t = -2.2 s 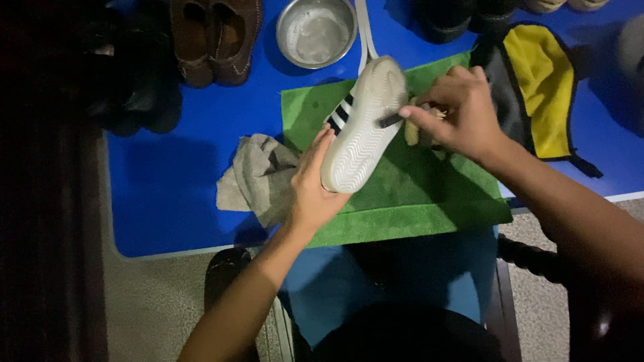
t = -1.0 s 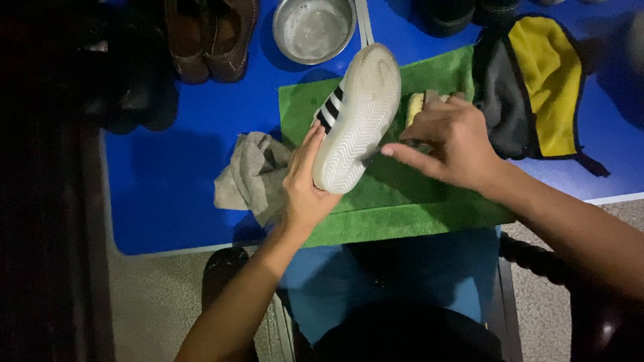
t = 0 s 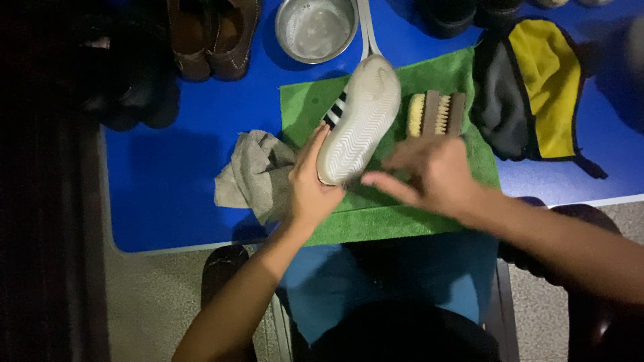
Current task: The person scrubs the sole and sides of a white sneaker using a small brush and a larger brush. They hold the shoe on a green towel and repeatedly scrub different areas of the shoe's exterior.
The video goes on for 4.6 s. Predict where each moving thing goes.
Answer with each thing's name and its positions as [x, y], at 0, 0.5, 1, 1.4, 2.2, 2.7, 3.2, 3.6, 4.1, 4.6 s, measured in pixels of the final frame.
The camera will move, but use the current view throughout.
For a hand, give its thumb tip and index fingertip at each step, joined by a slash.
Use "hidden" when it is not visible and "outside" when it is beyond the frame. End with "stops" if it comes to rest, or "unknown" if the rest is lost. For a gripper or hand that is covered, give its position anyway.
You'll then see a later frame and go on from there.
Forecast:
white sneaker with black stripes: [359, 122] [362, 126] [367, 129] [370, 131] [369, 135] [368, 139] [369, 138] [365, 138] [370, 144] [367, 144]
small thin black brush: [355, 182] [354, 181] [360, 183] [370, 174] [371, 159] [356, 179] [368, 147] [356, 158] [385, 115] [373, 129]
left hand: [342, 178]/[326, 128] [355, 176]/[331, 130] [353, 179]/[335, 131] [358, 184]/[339, 133] [360, 182]/[339, 136] [360, 185]/[342, 137] [363, 183]/[342, 136] [358, 189]/[313, 123] [361, 192]/[342, 141] [359, 192]/[339, 140]
right hand: [366, 177]/[386, 170] [365, 176]/[383, 168] [369, 174]/[387, 171] [376, 165]/[397, 155] [378, 155]/[394, 148] [365, 173]/[381, 171] [387, 144]/[403, 150] [373, 153]/[387, 156] [399, 112]/[416, 122] [386, 122]/[404, 136]

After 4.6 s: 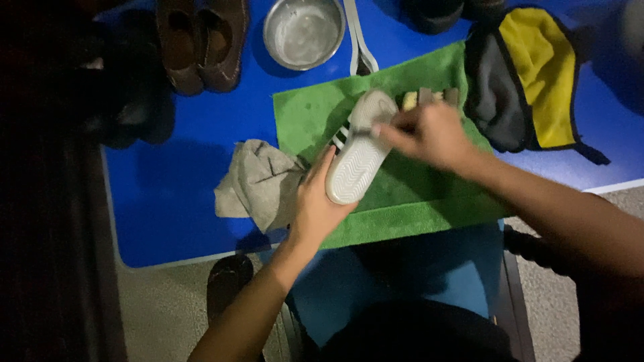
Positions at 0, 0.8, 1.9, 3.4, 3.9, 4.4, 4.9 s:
small thin black brush: [365, 132] [369, 105] [375, 100] [363, 142] [378, 112] [374, 113] [370, 134]
left hand: [356, 196]/[332, 146] [351, 212]/[340, 155] [346, 214]/[341, 156] [336, 212]/[337, 152] [320, 198]/[330, 140] [315, 197]/[327, 135] [321, 196]/[330, 139]
right hand: [378, 125]/[397, 137] [384, 103]/[400, 115] [389, 95]/[410, 119] [377, 133]/[400, 138] [393, 103]/[414, 115] [383, 104]/[402, 110] [384, 125]/[393, 124]

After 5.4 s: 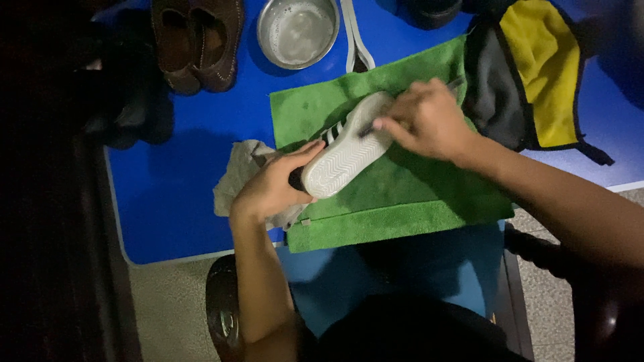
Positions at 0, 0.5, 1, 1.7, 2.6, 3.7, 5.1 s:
white sneaker with black stripes: [348, 146] [351, 147] [352, 146] [354, 147] [351, 150] [372, 153] [369, 188]
small thin black brush: [369, 129] [375, 103] [375, 106] [400, 161] stops
wooden brush with yellow bristles: [407, 134] [407, 134] [407, 134] [414, 119] [409, 86] [391, 106] [387, 129]
left hand: [313, 199]/[323, 144] [313, 200]/[324, 145] [313, 199]/[324, 147] [305, 166]/[306, 135] [301, 167]/[306, 159] [350, 96]/[364, 108] [337, 132]/[326, 112]
right hand: [376, 121]/[387, 121] [388, 98]/[402, 104] [387, 93]/[417, 116] [428, 141]/[415, 92] [415, 111]/[430, 71] [401, 123]/[404, 90] [370, 176]/[384, 107]

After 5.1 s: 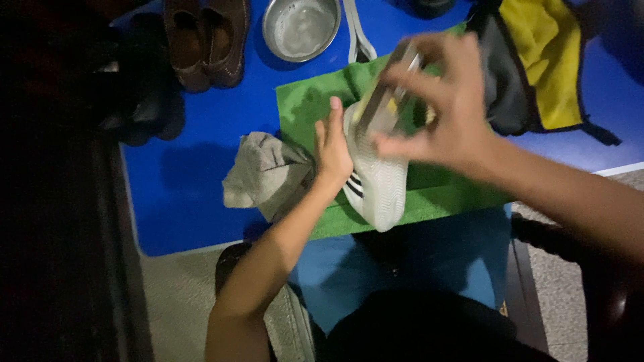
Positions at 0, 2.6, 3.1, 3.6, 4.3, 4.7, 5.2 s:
white sneaker with black stripes: [375, 169] [354, 163] [357, 160] [359, 162] [346, 170] [351, 174] [353, 171]
wooden brush with yellow bristles: [387, 98] hidden outside [321, 49] [356, 162] [371, 116] [376, 112]
left hand: [342, 115]/[331, 96] [302, 103]/[330, 116] [301, 108]/[328, 112] [314, 112]/[327, 120] [337, 97]/[338, 134] [338, 100]/[334, 142] [340, 102]/[336, 144]

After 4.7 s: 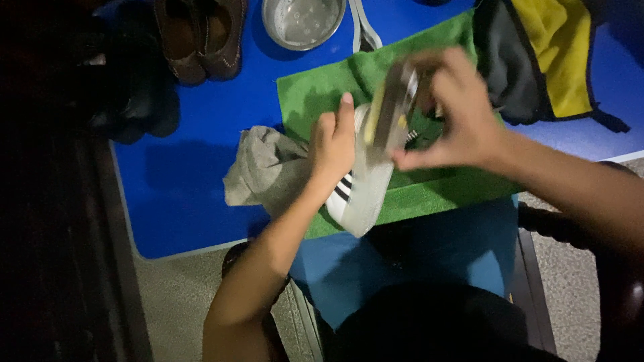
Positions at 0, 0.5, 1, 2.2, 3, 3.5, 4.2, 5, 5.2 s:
white sneaker with black stripes: [362, 173] [365, 170] [362, 169] [359, 168] [355, 165] [361, 165] [365, 154] [365, 132] [362, 130]
wooden brush with yellow bristles: [390, 111] [395, 107] [391, 119] [383, 142] [380, 138] [396, 109] [404, 118] [413, 90] [411, 97]
left hand: [348, 95]/[343, 140] [351, 98]/[346, 141] [344, 98]/[343, 133] [338, 102]/[335, 138] [327, 98]/[330, 134] [331, 97]/[334, 131] [327, 99]/[341, 132] [331, 119]/[348, 104] [332, 124]/[351, 99]
right hand: [389, 167]/[424, 116] [392, 155]/[430, 104] [386, 162]/[425, 112] [389, 171]/[427, 126] [380, 169]/[416, 124] [392, 147]/[439, 102] [405, 145]/[457, 97] [409, 112]/[459, 88] [411, 115]/[460, 89]

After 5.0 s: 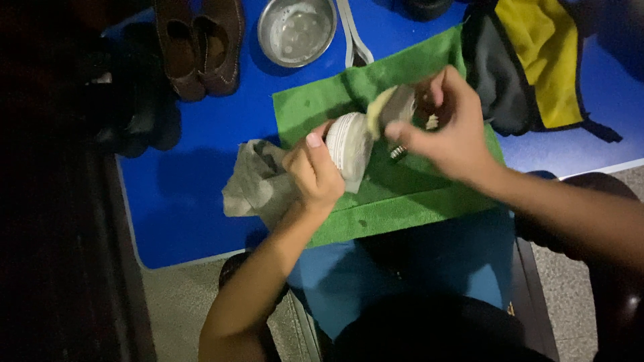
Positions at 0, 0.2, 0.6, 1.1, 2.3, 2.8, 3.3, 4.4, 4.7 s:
white sneaker with black stripes: [348, 151] [344, 149] [348, 149] [349, 152] [348, 183] [346, 181] [348, 169] [341, 153] [339, 154]
wooden brush with yellow bristles: [391, 111] [389, 117] [392, 113] [399, 114] [378, 155] [367, 174] [372, 166] [379, 125] [379, 126]
left hand: [314, 139]/[333, 124] [313, 145]/[334, 120] [317, 144]/[337, 120] [322, 140]/[339, 122] [337, 118]/[332, 158] [331, 115]/[334, 156] [310, 120]/[337, 141] [281, 128]/[324, 126] [279, 127]/[322, 133]
right hand: [388, 132]/[435, 109] [390, 135]/[436, 109] [389, 144]/[435, 113] [387, 179]/[439, 127] [382, 202]/[418, 155] [374, 210]/[406, 165] [375, 204]/[411, 148] [364, 173]/[414, 125] [364, 183]/[411, 136]

